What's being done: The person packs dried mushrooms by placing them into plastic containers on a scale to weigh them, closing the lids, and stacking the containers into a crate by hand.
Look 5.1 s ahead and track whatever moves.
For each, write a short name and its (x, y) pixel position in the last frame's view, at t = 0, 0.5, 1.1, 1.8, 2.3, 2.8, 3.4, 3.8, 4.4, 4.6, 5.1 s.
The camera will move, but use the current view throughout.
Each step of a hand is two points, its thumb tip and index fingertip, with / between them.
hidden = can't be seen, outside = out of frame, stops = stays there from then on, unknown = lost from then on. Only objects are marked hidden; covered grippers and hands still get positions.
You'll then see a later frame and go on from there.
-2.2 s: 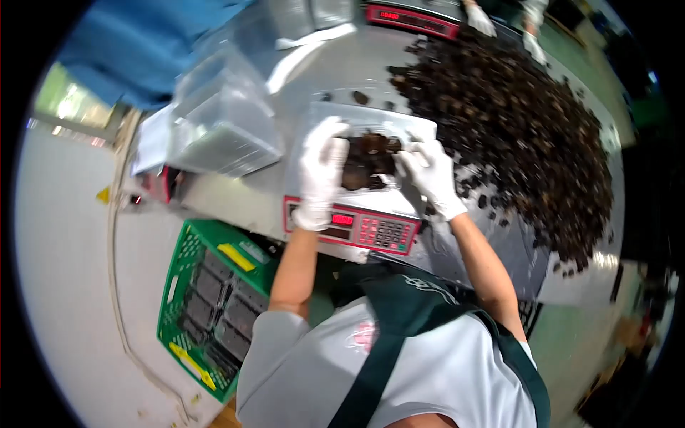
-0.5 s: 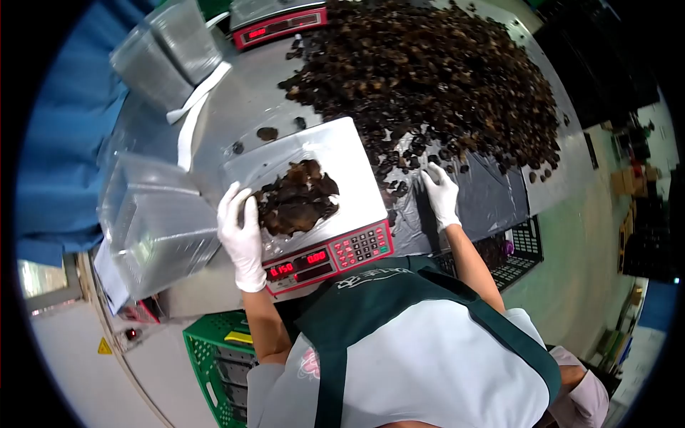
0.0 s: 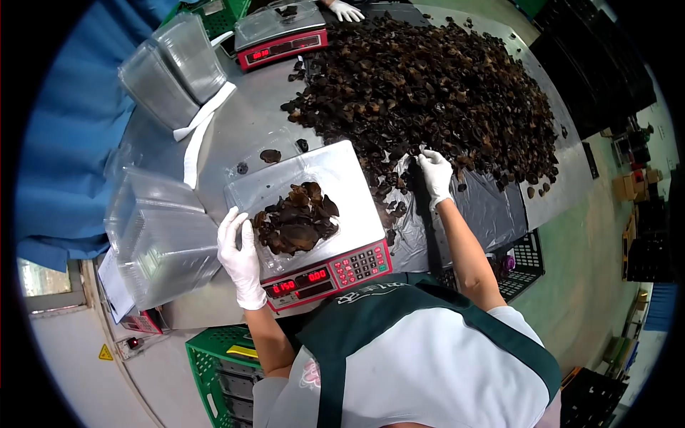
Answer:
dried mushroom piece: hidden hidden hidden hidden hidden hidden hidden hidden (401, 173) (346, 163) hidden
left hand: (248, 223)/(244, 216) (241, 228)/(238, 221) (306, 228)/(287, 204) (247, 231)/(238, 218) (226, 221)/(217, 211) (224, 234)/(215, 226) (230, 224)/(227, 214) (227, 224)/(225, 216) (233, 224)/(230, 215) (239, 224)/(235, 214) (228, 228)/(221, 218)
right hand: (419, 156)/(423, 152) (417, 134)/(417, 135) (308, 225)/(295, 196) (444, 166)/(444, 160) (521, 208)/(523, 211) (404, 186)/(407, 168) (435, 163)/(436, 160) (449, 156)/(454, 149) (396, 162)/(396, 155) (354, 171)/(353, 163) (387, 158)/(385, 146)

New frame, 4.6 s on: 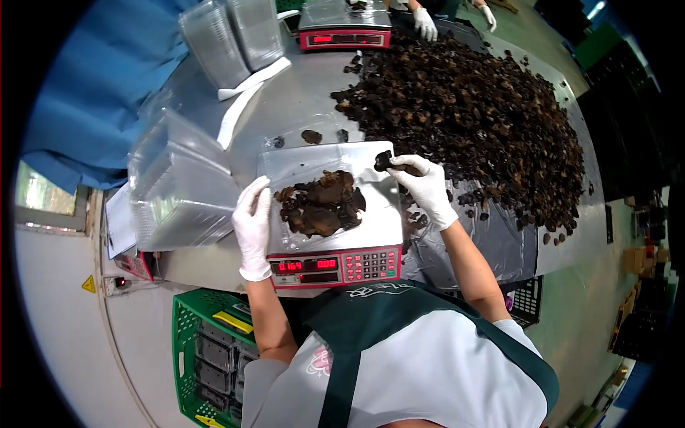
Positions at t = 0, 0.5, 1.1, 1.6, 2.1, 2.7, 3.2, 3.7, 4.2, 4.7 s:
clear plastic clamshell container: (318, 194) (318, 194) (323, 183) (330, 204) (327, 211) (337, 204) stops
portion of dried mushrooms: (320, 204) (320, 204) (320, 204) (320, 204) (326, 209) (336, 203) (335, 205) (331, 204) (334, 203) (336, 202)
left hand: (266, 192)/(265, 182) (254, 193)/(249, 182) (249, 156)/(258, 148) (289, 227)/(284, 213) (296, 251)/(296, 243) (297, 248)/(293, 239) (298, 242)/(298, 235) (295, 246)/(287, 235) (295, 244)/(292, 235) (315, 252)/(289, 222)
right hand: (392, 172)/(392, 163) (424, 168)/(425, 156) (389, 158)/(386, 153) (405, 173)/(395, 167) (374, 222)/(374, 216) (384, 223)/(386, 216) (383, 224)/(384, 217) (379, 222)/(381, 213) (379, 224)/(379, 212) (374, 234)/(380, 193)

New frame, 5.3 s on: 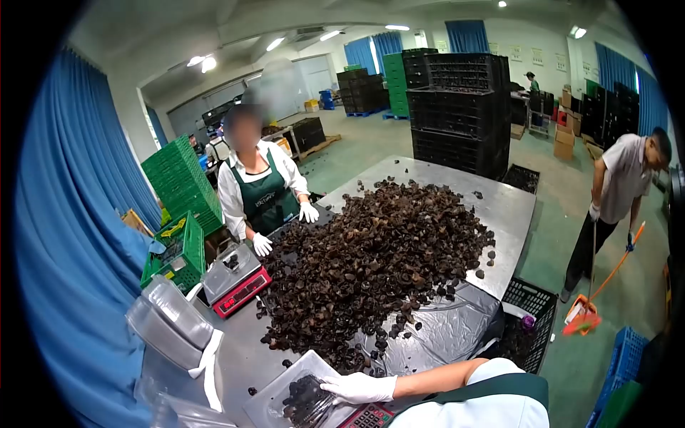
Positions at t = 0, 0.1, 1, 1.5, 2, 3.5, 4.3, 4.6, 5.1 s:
clear plastic clamshell container: (308, 401) (305, 402) (307, 399) (313, 397) (326, 366) (279, 331) (306, 309) (307, 302) (311, 308)
portion of dried mushrooms: (307, 399) (305, 400) (313, 405) (319, 403) (329, 375) (285, 387) (299, 396) stops
left hand: outside/(289, 426) outside outside outside outside (306, 415)/(304, 413) (272, 424)/(267, 421) (265, 418)/(247, 407) (271, 409)/(264, 396)
right hand: (335, 404)/(322, 385) (332, 403)/(321, 385) (307, 375)/(322, 372) (330, 388)/(340, 390) (347, 356)/(354, 357) (306, 361)/(310, 360) (312, 330)/(313, 331) (321, 318)/(325, 323) (329, 320)/(335, 324)

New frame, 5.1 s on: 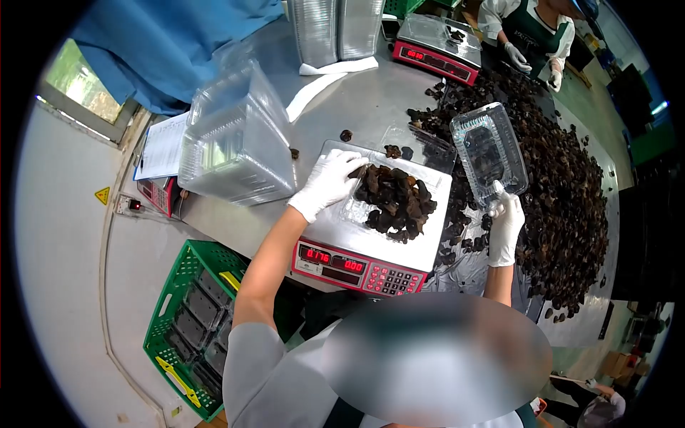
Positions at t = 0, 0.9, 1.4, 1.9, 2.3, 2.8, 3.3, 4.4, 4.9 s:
clear plastic clamshell container: (489, 153) (492, 166) (494, 168) (446, 104) (335, 110) stops
left hand: (354, 178)/(365, 161) (383, 153)/(387, 143) (396, 153)/(399, 148) (369, 219)/(365, 212) (360, 220)/(359, 214) (307, 150)/(302, 138) (306, 146)/(305, 146) (381, 217)/(386, 206) (331, 192)/(334, 183)
right hand: (505, 192)/(504, 202) (507, 206)/(504, 216) (509, 205)/(502, 206) (475, 133)/(472, 142) (383, 185)/(386, 172) (389, 197)/(391, 187) (445, 174)/(431, 176) (532, 310)/(533, 309) (491, 234)/(496, 233)

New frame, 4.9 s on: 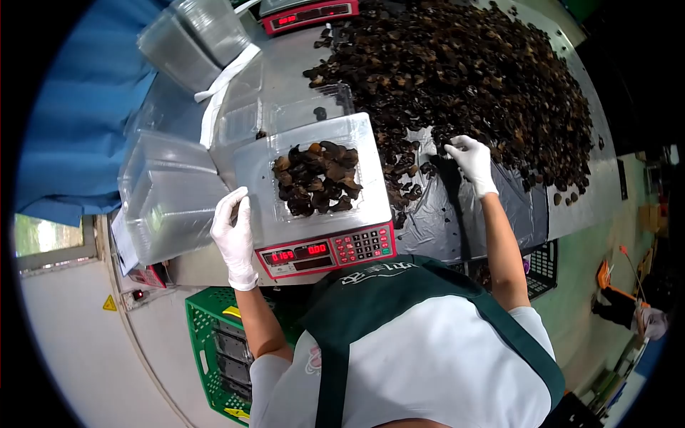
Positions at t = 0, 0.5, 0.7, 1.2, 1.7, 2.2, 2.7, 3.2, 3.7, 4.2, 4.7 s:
clear plastic clamshell container: (316, 166) (316, 166) (316, 166) (316, 166) (316, 166) (319, 168) (324, 179) (323, 186) (323, 185) (315, 188) (313, 250)
portion of dried mushrooms: (317, 178) (317, 178) (317, 178) (317, 178) (317, 178) (317, 178) (317, 178) (317, 187) (320, 184) (312, 190) (308, 251)
dried mushroom piece: (445, 151) (422, 143) (348, 189) hidden hidden hidden hidden hidden hidden hidden hidden
left hand: (245, 200)/(243, 191) (282, 192)/(277, 182) (338, 209)/(327, 202) (211, 258)/(198, 237) (220, 211)/(212, 198) (245, 199)/(247, 185) (273, 218)/(271, 204) (285, 234)/(286, 231) (249, 224)/(261, 223) (279, 224)/(258, 206) (277, 278)/(255, 273)
right hand: (447, 147)/(452, 143) (422, 148)/(428, 149) (355, 193)/(364, 187) (318, 171)/(323, 159) (363, 96)/(366, 91) (364, 100)/(354, 102) (368, 199)/(371, 192) (365, 201)/(368, 201) (371, 188)/(372, 192) (350, 209)/(357, 191) (341, 217)/(342, 213)

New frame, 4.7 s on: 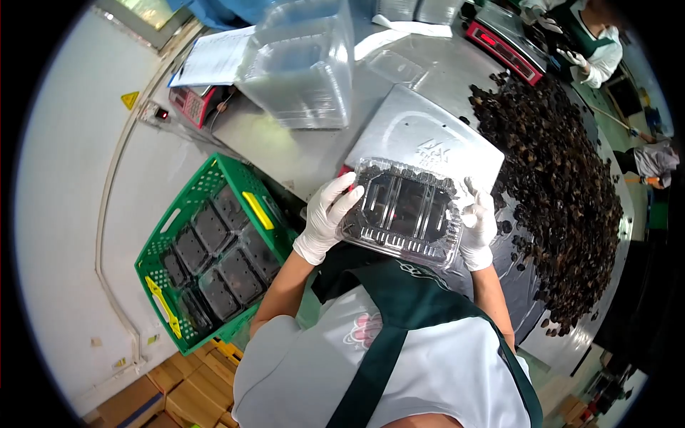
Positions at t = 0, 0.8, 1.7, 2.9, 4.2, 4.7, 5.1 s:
clear plastic clamshell container: (405, 212) (200, 267) (257, 257) hidden hidden hidden hidden
clear plastic clamshell container: hidden hidden hidden (327, 50) (420, 147) stops
portion of dried mushrooms: (405, 209) (198, 272) (257, 257) hidden hidden hidden hidden
handful of dried mushrooms: hidden hidden hidden hidden (579, 235) (565, 227) (526, 249)
left hand: (358, 208)/(359, 187) (185, 289)/(188, 279) (232, 225)/(250, 237) (267, 66)/(262, 60) (563, 212)/(569, 198) (560, 227)/(576, 216) (517, 253)/(532, 246)
right hand: (456, 208)/(459, 206) (336, 238)/(328, 220) (377, 242)/(376, 231) (437, 280)/(438, 270) (605, 243)/(606, 243) (557, 240)/(564, 241) (521, 270)/(527, 265)

